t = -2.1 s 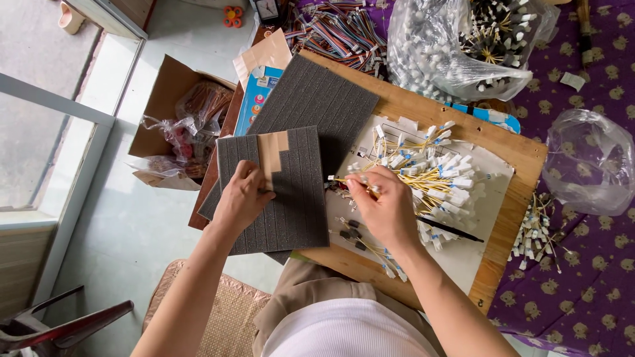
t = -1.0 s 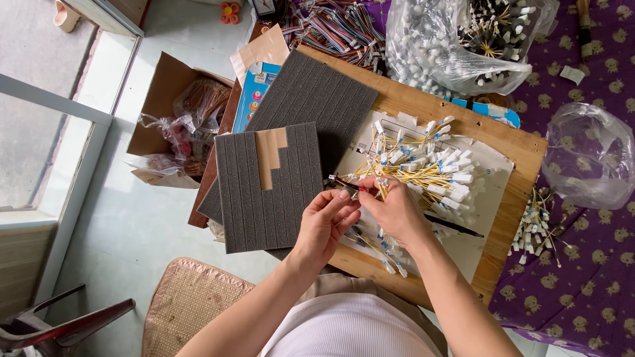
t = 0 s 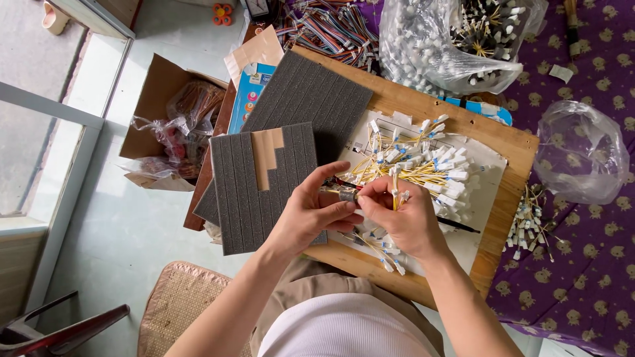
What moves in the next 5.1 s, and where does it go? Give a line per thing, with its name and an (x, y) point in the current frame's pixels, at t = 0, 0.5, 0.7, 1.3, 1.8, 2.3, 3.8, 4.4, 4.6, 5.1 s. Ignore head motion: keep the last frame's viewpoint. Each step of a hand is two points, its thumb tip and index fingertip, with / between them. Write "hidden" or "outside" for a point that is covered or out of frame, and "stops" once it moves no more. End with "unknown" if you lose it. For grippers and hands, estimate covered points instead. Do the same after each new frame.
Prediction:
small bunch of yellow wires with white connectors: (397, 193) (389, 200) (391, 196) (393, 197) (404, 202) (376, 190) stops
small gray foam piece: (347, 197) (346, 199) (348, 201) (349, 203) (354, 230) hidden hidden hidden hidden hidden
small gray foam piece: hidden hidden hidden hidden hidden hidden (240, 140) (309, 173) (343, 194) (350, 195)
yellow wire with white connectors: (347, 196) (350, 199) (348, 201) (349, 203) (370, 244) hidden hidden hidden hidden hidden
left hand: (355, 209)/(347, 165) (325, 184)/(331, 155) (345, 212)/(336, 153) (346, 213)/(331, 155) (358, 230)/(359, 222) (324, 175)/(326, 180) (248, 153)/(241, 142) (312, 182)/(304, 185) (348, 200)/(341, 204) (350, 190)/(344, 201)
right hand: (362, 201)/(362, 195) (357, 204)/(357, 203) (360, 203)/(362, 203) (357, 208)/(361, 203) (386, 179)/(369, 169) (350, 186)/(349, 189) (354, 193)/(356, 190) stops

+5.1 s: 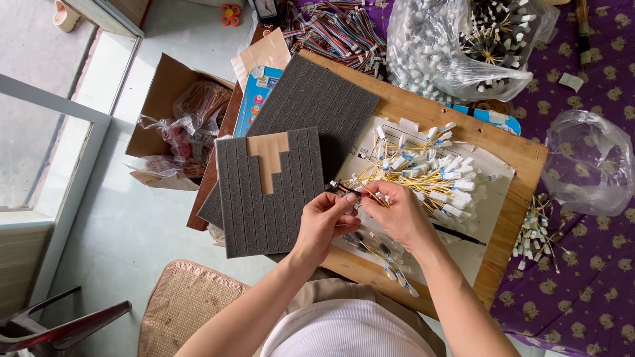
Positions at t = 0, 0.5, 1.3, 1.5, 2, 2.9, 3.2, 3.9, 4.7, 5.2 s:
small bunch of yellow wires with white connectors: (381, 198) (397, 203) (402, 205) (401, 205) (385, 210) (359, 203) (366, 205) (377, 201) (375, 202) (390, 217)
small gray foam piece: (353, 201) (353, 188) (358, 203) (362, 209) hidden hidden hidden hidden hidden hidden
small gray foam piece: hidden hidden hidden hidden hidden hidden (251, 167) (345, 200) (352, 196) (354, 206)
yellow wire with white connectors: hidden (360, 197) (360, 203) (363, 209) (377, 251) hidden hidden hidden hidden hidden
left hand: (354, 197)/(347, 208) (325, 180)/(358, 195) (350, 204)/(352, 169) (364, 218)/(360, 178) (359, 228)/(358, 211) (250, 170)/(251, 149) (250, 178)/(245, 171) (340, 204)/(339, 203) (353, 196)/(354, 221) (357, 212)/(362, 197)
right hand: (360, 199)/(358, 197) (364, 206)/(363, 203) (369, 207)/(371, 208) (365, 210)/(371, 215) (363, 194)/(354, 177) (361, 202)/(353, 195) (362, 198)/(353, 186) (363, 202)/(357, 192) (365, 204)/(361, 192) (367, 211)/(366, 214)

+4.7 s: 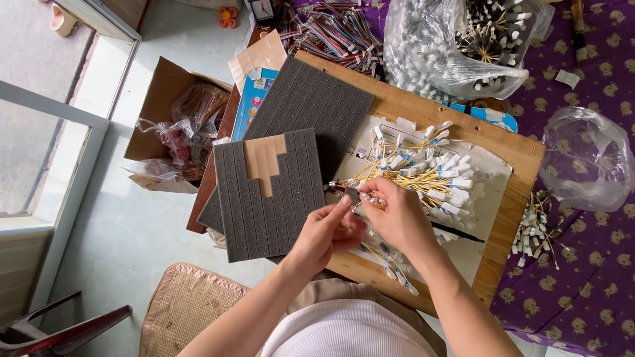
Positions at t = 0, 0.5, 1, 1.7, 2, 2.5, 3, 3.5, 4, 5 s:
small bunch of yellow wires with white connectors: (374, 201) (389, 216) (392, 224) (417, 202) (382, 212) (384, 198) (379, 198) (381, 197) (383, 197) (395, 206)
small gray foam piece: (351, 196) (352, 206) (352, 204) (357, 226) hidden hidden hidden hidden hidden hidden
small gray foam piece: hidden hidden hidden hidden hidden hidden (290, 140) (294, 132) (351, 201) (350, 192)
yellow wire with white connectors: hidden (357, 206) (359, 206) (377, 226) hidden hidden hidden hidden hidden hidden
left hand: (351, 196)/(353, 221) (356, 211)/(361, 196) (331, 185)/(348, 175) (360, 224)/(362, 219) (374, 212)/(366, 196) (331, 177)/(333, 180) (297, 157)/(279, 146) (279, 132)/(288, 131) (348, 205)/(345, 201) (319, 176)/(357, 192)
right hand: (364, 204)/(359, 192) (365, 210)/(365, 214) (368, 215)/(363, 214) (392, 185)/(385, 177) (369, 211)/(360, 193) (362, 195)/(361, 193) (363, 203)/(361, 195) (366, 202)/(362, 196) (362, 200)/(359, 195) (365, 208)/(364, 209)

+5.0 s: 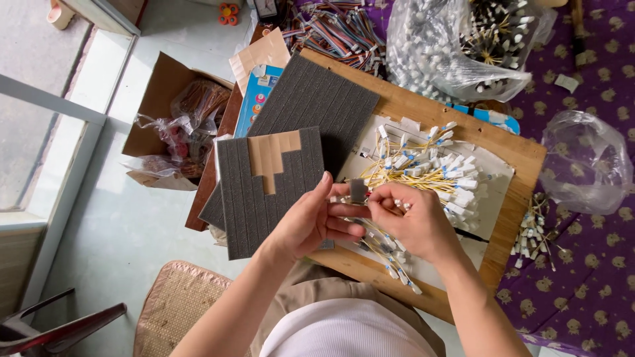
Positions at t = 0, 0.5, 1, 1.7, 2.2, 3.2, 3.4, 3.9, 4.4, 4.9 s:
small bunch of yellow wires with white connectors: (402, 206) (408, 214) (408, 209) (419, 214) (386, 200) (377, 195) stops
small gray foam piece: (357, 191) (361, 199) (365, 204) hidden hidden hidden hidden hidden hidden hidden
small gray foam piece: hidden hidden hidden hidden hidden (304, 138) (301, 128) (318, 171) (356, 194) (359, 197)
yellow wire with white connectors: (361, 200) (362, 202) (367, 205) (387, 242) hidden hidden hidden hidden hidden hidden
left hand: (327, 175)/(363, 191) (364, 212)/(361, 181) (362, 222)/(358, 169) (372, 220)/(368, 212) (348, 178)/(349, 178) (319, 143)/(308, 133) (292, 130)/(304, 129) (310, 176)/(305, 151) (352, 196)/(350, 197) (360, 188)/(352, 197)
right hand: (371, 207)/(371, 208) (373, 210)/(370, 209) (378, 206)/(377, 211) (405, 190)/(395, 168) (367, 201)/(363, 186) (367, 197)/(365, 196) (367, 197)/(365, 196) (370, 199)/(364, 194) (368, 199)/(362, 195) (368, 204)/(360, 194)

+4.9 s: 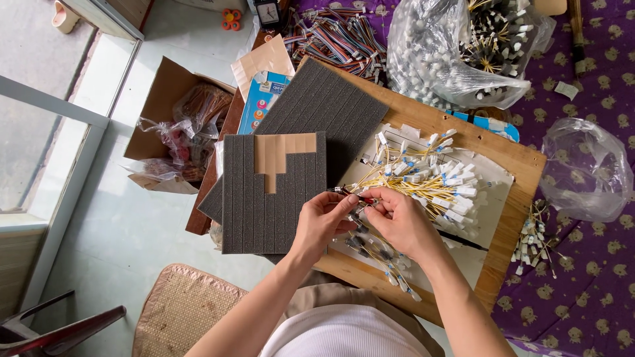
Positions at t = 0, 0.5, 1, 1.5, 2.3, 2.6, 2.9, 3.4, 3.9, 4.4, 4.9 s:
small gray foam piece: (358, 203) (355, 196) (354, 204) (363, 212) (375, 177) (391, 193) hidden hidden hidden hidden hidden
small gray foam piece: hidden hidden hidden hidden hidden hidden hidden hidden (324, 142) (325, 141) (346, 192)
yellow wire with white connectors: hidden (360, 208) (359, 210) (365, 213) (384, 203) (397, 215) (398, 235) hidden hidden hidden hidden
yellow wire with white connectors: hidden hidden hidden hidden hidden (368, 248) (358, 238) (361, 199) (355, 191) (353, 194) (362, 198)
left hand: (359, 195)/(351, 204) (322, 182)/(360, 195) (355, 208)/(355, 192) (364, 229)/(362, 175) (395, 236)/(388, 220) (395, 247)/(393, 244) (358, 214)/(356, 220) (338, 172)/(342, 174) (334, 155)/(323, 142) (325, 146)/(323, 139) (344, 199)/(342, 190)
right hand: (367, 211)/(359, 200) (367, 215)/(367, 212) (370, 217)/(366, 213) (377, 215)/(373, 218) (401, 180)/(363, 181) (392, 208)/(375, 210) (393, 246)/(386, 249) (371, 205)/(369, 205) (363, 195)/(360, 194) (362, 201)/(360, 197) (364, 206)/(358, 196)

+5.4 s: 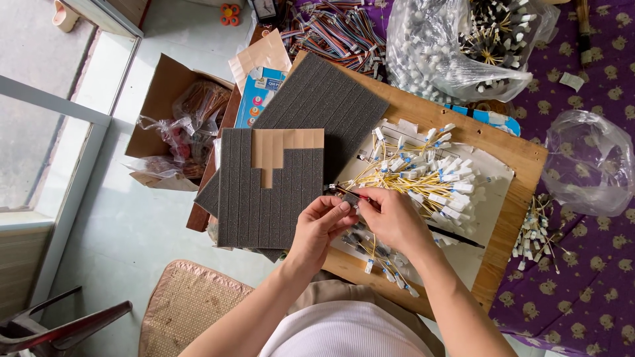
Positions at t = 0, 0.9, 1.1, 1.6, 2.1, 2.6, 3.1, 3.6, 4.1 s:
yellow wire with white connectors: (354, 195) (353, 191) (353, 192) (353, 194) (354, 199) (349, 199) (352, 198) (351, 206) (391, 237)
left hand: (347, 204)/(343, 205) (342, 204)/(360, 230) (330, 186)/(361, 206) (328, 184)/(355, 207) (323, 177)/(358, 190) (329, 186)/(338, 169) (346, 211)/(332, 146) (347, 214)/(336, 166) (298, 184)/(300, 170)
right hand: (362, 205)/(355, 197) (363, 198)/(359, 200) (360, 198)/(360, 200) (355, 194)/(354, 196) (360, 201)/(358, 200) (361, 204)/(355, 204) (365, 198)/(362, 204) (354, 208)/(353, 213) (396, 249)/(394, 245)

